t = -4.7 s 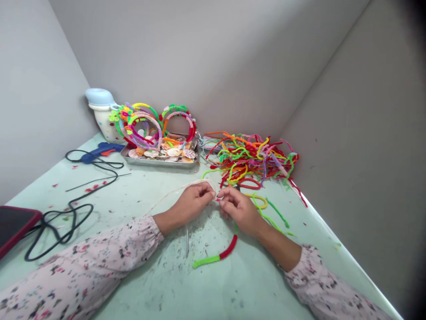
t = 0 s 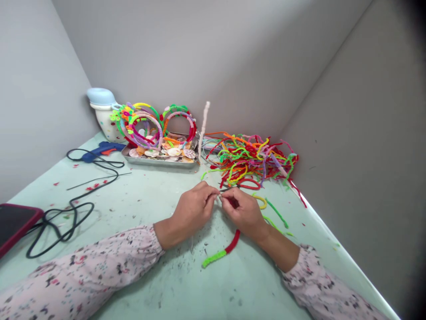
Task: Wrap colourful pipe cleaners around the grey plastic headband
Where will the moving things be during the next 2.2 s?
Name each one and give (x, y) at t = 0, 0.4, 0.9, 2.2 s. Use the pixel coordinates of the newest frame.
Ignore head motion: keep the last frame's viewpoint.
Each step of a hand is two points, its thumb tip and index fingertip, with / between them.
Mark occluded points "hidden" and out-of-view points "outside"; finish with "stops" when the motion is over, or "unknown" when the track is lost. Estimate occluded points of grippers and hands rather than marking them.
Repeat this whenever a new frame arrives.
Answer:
pale pink pipe cleaner: (201, 142) (197, 154) (198, 161) (202, 174)
left hand: (215, 196)/(221, 195) (215, 195)/(220, 196) (215, 196)/(218, 198) (215, 200)/(217, 208)

